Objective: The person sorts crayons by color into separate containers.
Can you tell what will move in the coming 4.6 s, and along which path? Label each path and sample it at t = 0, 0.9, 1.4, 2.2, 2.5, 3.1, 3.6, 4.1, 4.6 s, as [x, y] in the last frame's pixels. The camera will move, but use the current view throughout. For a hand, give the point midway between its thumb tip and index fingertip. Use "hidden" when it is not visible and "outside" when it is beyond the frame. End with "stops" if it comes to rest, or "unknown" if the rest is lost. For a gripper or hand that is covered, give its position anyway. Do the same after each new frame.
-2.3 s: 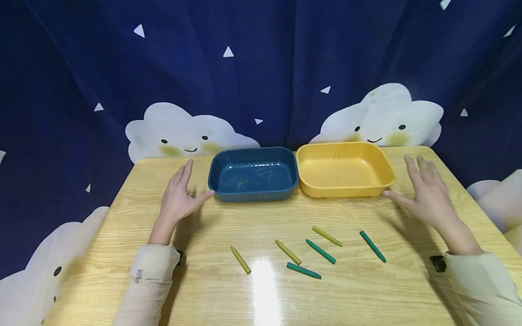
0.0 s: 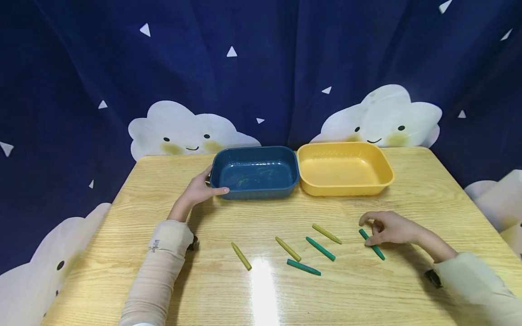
green crayon: [373, 244] [369, 228] [359, 212] [347, 188] [339, 176] [324, 158] [313, 144] [304, 131] [287, 125]
right hand: [364, 234] [363, 218] [355, 201] [344, 177] [337, 165] [322, 149] [313, 135] [305, 123] [288, 117]

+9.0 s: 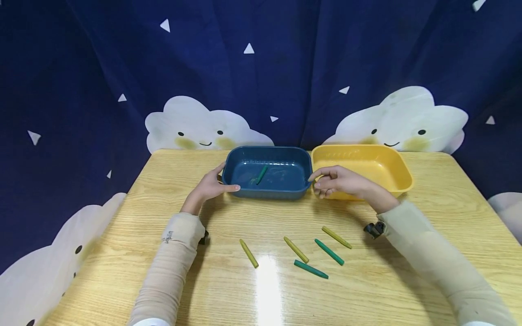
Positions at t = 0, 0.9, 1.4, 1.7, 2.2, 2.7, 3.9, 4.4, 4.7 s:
green crayon: [329, 252] [329, 252] [329, 252] [330, 251] [328, 240] [324, 209] [299, 149] [282, 137] [276, 134]
right hand: [313, 183] [323, 229] [321, 241] [322, 243] [321, 230] [319, 198] [298, 139] [281, 127] [277, 124]

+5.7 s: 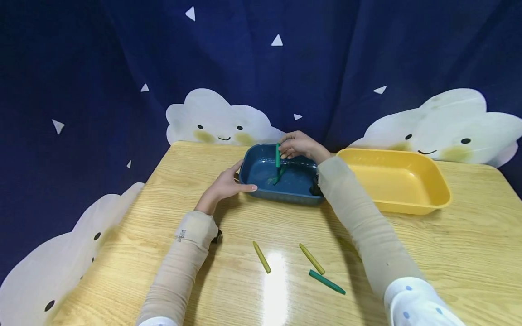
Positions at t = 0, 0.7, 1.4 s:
green crayon: [278, 157] [272, 177] [272, 177]
right hand: [280, 147] [276, 159] [287, 137]

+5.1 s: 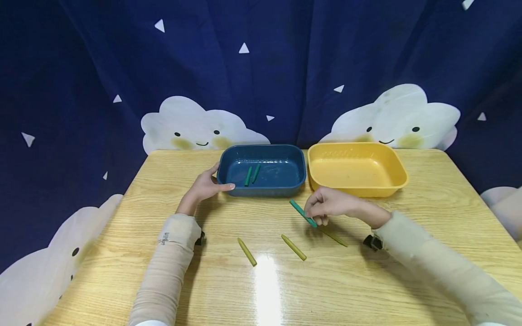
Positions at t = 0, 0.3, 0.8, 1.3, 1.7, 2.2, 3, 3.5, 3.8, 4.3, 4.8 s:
green crayon: [303, 214] [298, 187] [283, 151] [267, 136] [260, 132] [248, 139] [244, 166] stops
right hand: [310, 218] [304, 192] [288, 156] [271, 141] [264, 137] [253, 142] [252, 160] [253, 143] [260, 138] [282, 140] [310, 149]

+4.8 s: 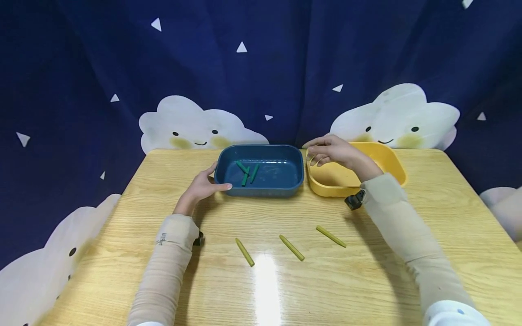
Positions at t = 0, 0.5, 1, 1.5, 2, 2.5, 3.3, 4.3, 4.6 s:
yellow crayon: [245, 252] [245, 252] [245, 252] [245, 252] [245, 252] [245, 252] [245, 252] [252, 242] [261, 222]
left hand: [227, 173] [226, 173] [222, 169] [219, 185] [223, 207] [231, 217] [250, 239] [252, 242] [259, 225]
right hand: [308, 149] [341, 156] [373, 164] [393, 172] [405, 173] [402, 175] [397, 176] stops

